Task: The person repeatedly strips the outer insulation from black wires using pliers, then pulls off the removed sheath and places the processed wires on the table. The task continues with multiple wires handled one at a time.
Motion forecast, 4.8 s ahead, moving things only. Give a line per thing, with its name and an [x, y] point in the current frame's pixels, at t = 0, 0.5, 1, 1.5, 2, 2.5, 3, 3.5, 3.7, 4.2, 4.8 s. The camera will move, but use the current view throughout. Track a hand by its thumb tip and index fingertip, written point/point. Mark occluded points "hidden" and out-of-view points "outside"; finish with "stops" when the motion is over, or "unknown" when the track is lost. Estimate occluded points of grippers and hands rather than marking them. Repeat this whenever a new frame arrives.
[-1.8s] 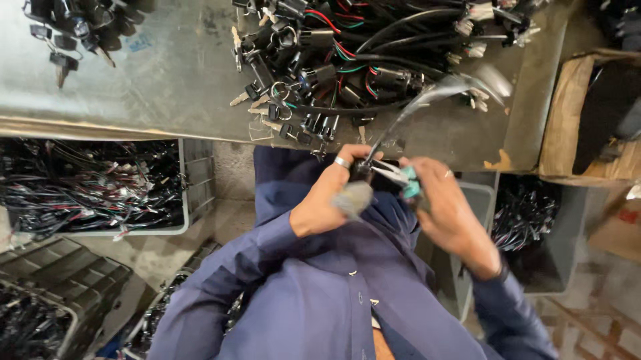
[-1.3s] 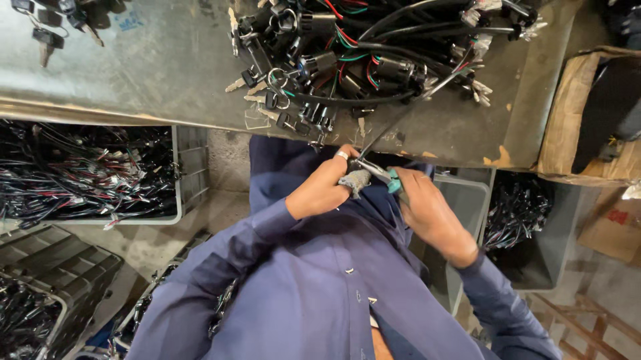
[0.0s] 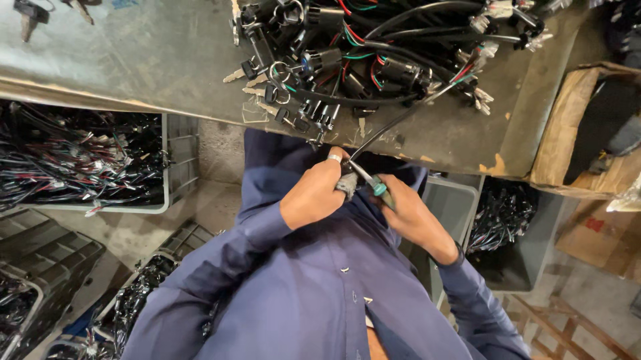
teal-handled needle-nose pliers: [375, 184] [372, 183] [368, 187] [387, 192] [418, 171] [424, 117] [440, 112] stops
black ignition switch with cable: [379, 135] [375, 132] [380, 135] [405, 166] [213, 87] outside stops
black ignition switch with cable: hidden hidden hidden hidden hidden [308, 57] [413, 181] [432, 184] [453, 187] [431, 157] [421, 172]
left hand: [348, 179]/[344, 158] [337, 168]/[338, 152] [338, 181]/[344, 147] [377, 212]/[393, 175] [241, 111]/[222, 77] [248, 55]/[269, 19] [369, 197]/[380, 189] [384, 204]/[395, 188] [406, 209]/[416, 187] [390, 193]/[401, 179] [387, 188]/[385, 183]
right hand: [380, 201]/[375, 181] [376, 194]/[374, 182] [362, 202]/[365, 183] [365, 198]/[367, 173] [397, 170]/[415, 158] [433, 141]/[440, 115] outside/[588, 126] outside/[608, 165] outside/[611, 157] [572, 155]/[540, 109] [434, 168]/[423, 155]

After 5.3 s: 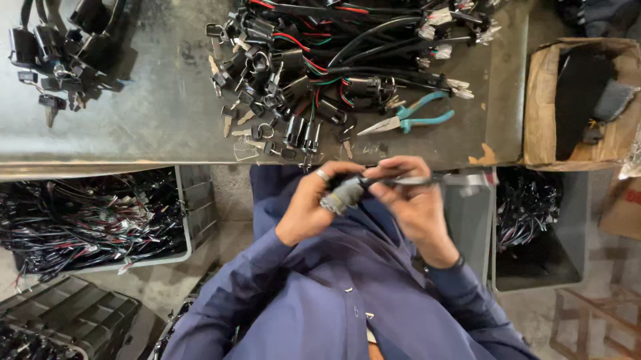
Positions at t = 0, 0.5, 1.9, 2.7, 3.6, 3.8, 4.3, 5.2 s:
teal-handled needle-nose pliers: [406, 119] [406, 119] [412, 136] [380, 195] [370, 188] [368, 191] [364, 199] [388, 143]
black ignition switch with cable: [391, 181] [400, 180] [368, 132] [377, 186] [354, 150] [354, 150] [356, 149] [103, 71]
left hand: [358, 196]/[361, 169] [368, 197]/[375, 171] [339, 164]/[341, 156] [351, 205]/[357, 181] [338, 195]/[336, 176] [331, 199]/[327, 179] [325, 201]/[324, 176] [296, 92]/[302, 67]
right hand: [376, 186]/[388, 159] [372, 184]/[395, 148] [407, 151]/[428, 127] [381, 200]/[373, 181] [379, 196]/[373, 182] [376, 200]/[371, 184] [363, 214]/[364, 194] [408, 155]/[402, 130]

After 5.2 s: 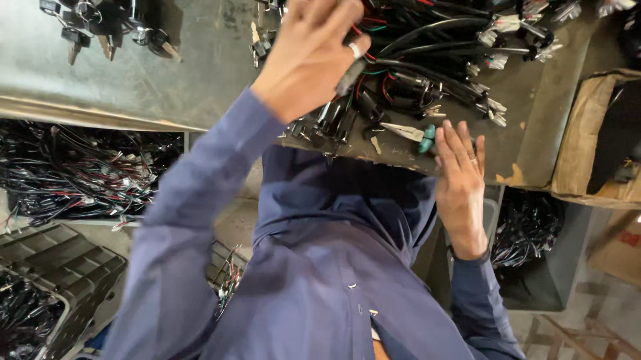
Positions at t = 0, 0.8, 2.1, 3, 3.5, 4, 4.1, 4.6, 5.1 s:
teal-handled needle-nose pliers: [423, 137] [443, 120] [443, 120] [443, 120] [443, 120] [443, 120] [443, 120] [460, 193] [412, 201]
black ignition switch with cable: hidden [421, 181] [425, 181] [427, 186] [398, 143] [438, 164] [441, 154] [404, 131] [434, 167]
left hand: [341, 64]/[355, 37] [397, 209]/[407, 187] [381, 199]/[389, 168] [381, 199]/[400, 172] [372, 180]/[382, 151] [404, 190]/[410, 177] [401, 181]/[406, 163] [369, 173]/[372, 160] [381, 206]/[393, 177]
right hand: [440, 153]/[440, 125] [631, 166]/[568, 152] [416, 192]/[421, 180] [400, 177]/[400, 177] [375, 205]/[378, 174] [403, 201]/[397, 181] [408, 193]/[415, 161] [420, 201]/[433, 186] [407, 204]/[407, 182]

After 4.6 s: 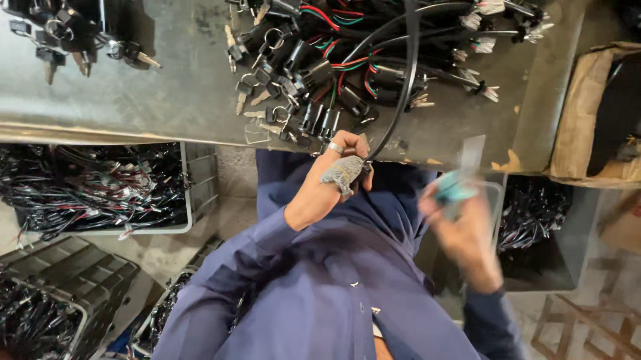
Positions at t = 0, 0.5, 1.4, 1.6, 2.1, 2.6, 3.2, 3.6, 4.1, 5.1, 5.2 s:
teal-handled needle-nose pliers: [456, 185] [408, 195] [404, 189] [402, 189] [392, 197] [390, 194] [392, 194] [415, 131] [432, 110] stops
black ignition switch with cable: [392, 126] [423, 161] [393, 135] [392, 135] [390, 138] [393, 138] [401, 156] [109, 29] [119, 15] stops
left hand: [361, 171]/[363, 158] [376, 203]/[385, 173] [378, 186]/[377, 174] [377, 185]/[373, 170] [352, 187]/[358, 158] [355, 191]/[361, 158] [382, 209]/[385, 177] [174, 74]/[119, 29] unknown
right hand: [416, 195]/[428, 179] [404, 199]/[402, 176] [418, 209]/[405, 177] [412, 204]/[404, 178] [395, 204]/[400, 189] [385, 207]/[390, 192] [382, 202]/[383, 183] [418, 163]/[430, 133] [425, 143]/[422, 116] [593, 126]/[522, 141] [520, 144]/[455, 153]

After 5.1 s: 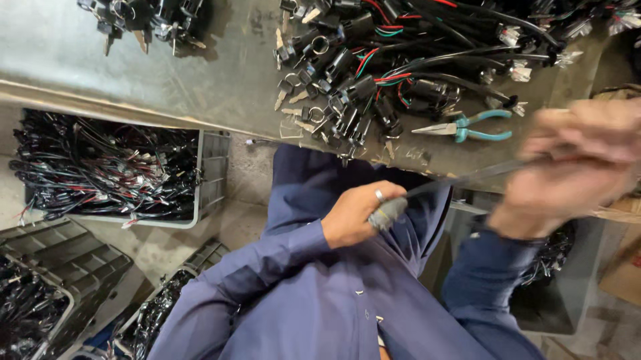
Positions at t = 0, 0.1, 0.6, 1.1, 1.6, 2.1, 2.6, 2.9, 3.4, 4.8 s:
teal-handled needle-nose pliers: [461, 128] [461, 128] [461, 128] [461, 128] [461, 128] [461, 128] [462, 145] [438, 215] [419, 206] [399, 203]
black ignition switch with cable: [433, 186] [422, 182] [428, 179] [437, 185] [423, 158] [444, 186] [425, 135] [426, 148] [439, 179] [403, 149]
left hand: [398, 210]/[403, 199] [394, 208]/[401, 196] [387, 195]/[396, 166] [385, 208]/[414, 171] [386, 184]/[394, 156] [407, 203]/[421, 185] [382, 170]/[384, 167] [376, 167]/[387, 168] [377, 181]/[400, 182] [360, 192]/[363, 173]
right hand: [617, 153]/[549, 162] [548, 163]/[486, 167] [427, 189]/[429, 175] [402, 189]/[411, 184] [397, 210]/[398, 183] [406, 211]/[405, 200] [452, 164]/[482, 138] [417, 234]/[424, 212] [417, 211]/[413, 185] [396, 218]/[401, 203]

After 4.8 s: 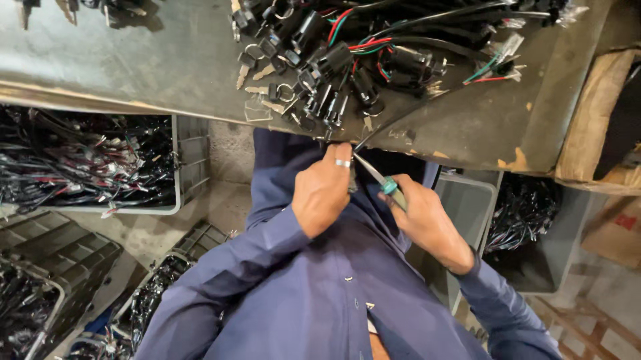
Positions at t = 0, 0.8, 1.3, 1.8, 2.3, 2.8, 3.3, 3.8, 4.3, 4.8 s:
teal-handled needle-nose pliers: [386, 184] [384, 183] [429, 118] [463, 103] stops
black ignition switch with cable: [387, 125] [404, 149] [286, 78] outside stops
black ignition switch with cable: hidden hidden hidden outside [456, 168] [428, 163] [432, 174] [429, 172] [424, 168] [430, 183]
left hand: [343, 174]/[346, 153] [370, 199]/[375, 163] [178, 37]/outside outside [413, 208]/[416, 181] [378, 197]/[381, 182] [388, 197]/[391, 187] [390, 196]/[394, 189] [376, 188]/[383, 152] [363, 204]/[398, 167]
right hand: [384, 198]/[388, 182] [376, 186]/[371, 166] [426, 149]/[451, 118] [416, 165]/[423, 126] outside/[578, 133] outside/[625, 108] [632, 153]/[573, 155] [477, 164]/[447, 155] [422, 179]/[430, 164] [398, 187]/[405, 182]

